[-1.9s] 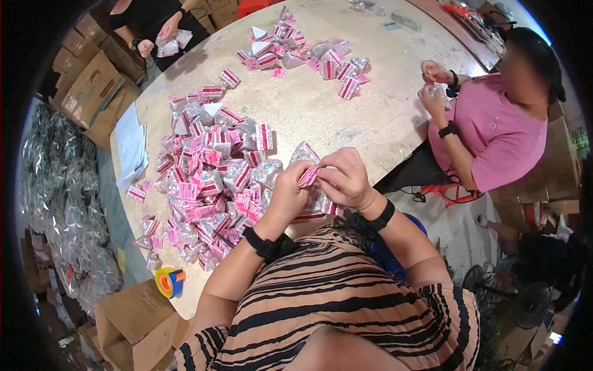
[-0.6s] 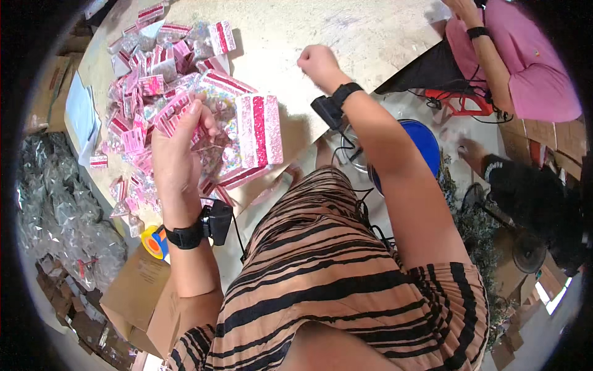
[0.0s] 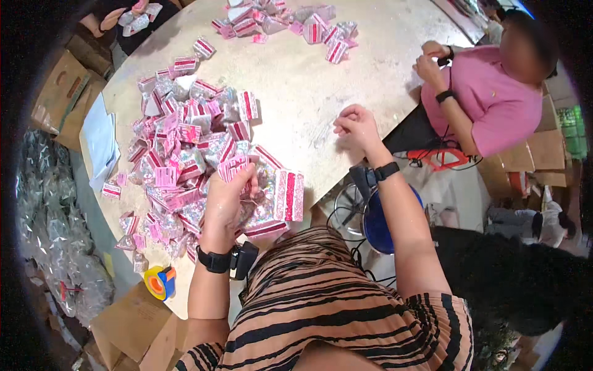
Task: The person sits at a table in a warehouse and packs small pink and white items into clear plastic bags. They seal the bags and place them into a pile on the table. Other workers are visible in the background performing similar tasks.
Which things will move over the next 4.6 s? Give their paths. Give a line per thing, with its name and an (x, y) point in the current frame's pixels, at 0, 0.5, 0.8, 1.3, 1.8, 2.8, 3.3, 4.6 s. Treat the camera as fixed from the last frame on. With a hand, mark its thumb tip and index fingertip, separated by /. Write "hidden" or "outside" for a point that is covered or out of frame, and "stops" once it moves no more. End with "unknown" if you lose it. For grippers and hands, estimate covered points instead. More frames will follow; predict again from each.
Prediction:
bunch of pink and white cake-slice ornaments with tags: (266, 196) (271, 196) (278, 188) (279, 186) (291, 177) (294, 160) (297, 169) (297, 163)
thin clear tie string: hidden hidden hidden hidden (325, 130) (297, 121) hidden hidden
left hand: (252, 164)/(257, 161) (260, 170)/(263, 170) (267, 162)/(270, 167) (267, 159)/(272, 163) (286, 144)/(288, 150) (285, 125)/(290, 136) (294, 130)/(299, 138) (298, 138)/(305, 118)
right hand: (337, 119)/(339, 115) (323, 140)/(324, 140) (328, 134)/(327, 134) (332, 136)/(333, 135) (335, 112)/(336, 108) (310, 119)/(308, 116) (303, 130)/(307, 126) (302, 130)/(300, 119)

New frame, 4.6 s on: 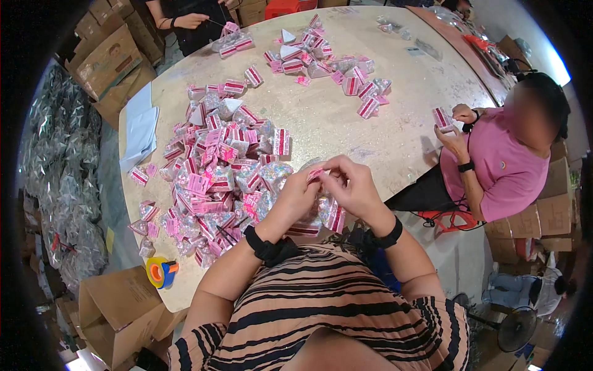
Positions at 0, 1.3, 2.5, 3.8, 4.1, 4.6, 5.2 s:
bunch of pink and white cake-slice ornaments with tags: (313, 202) (303, 204) (303, 203) (303, 203) (300, 208) stops
thin clear tie string: hidden (330, 190) (315, 177) hidden (305, 181) (304, 178) (307, 187)
left hand: (318, 182)/(327, 167) (303, 194)/(303, 195) (303, 178)/(300, 183) (299, 173)/(302, 177) (309, 186)/(310, 187) (303, 179)/(306, 182) (310, 189)/(308, 192)
right hand: (323, 177)/(323, 168) (354, 193)/(356, 194) (329, 176)/(329, 175) (337, 162)/(337, 162) (308, 184)/(309, 179) (313, 180)/(303, 179) (311, 187)/(310, 184)

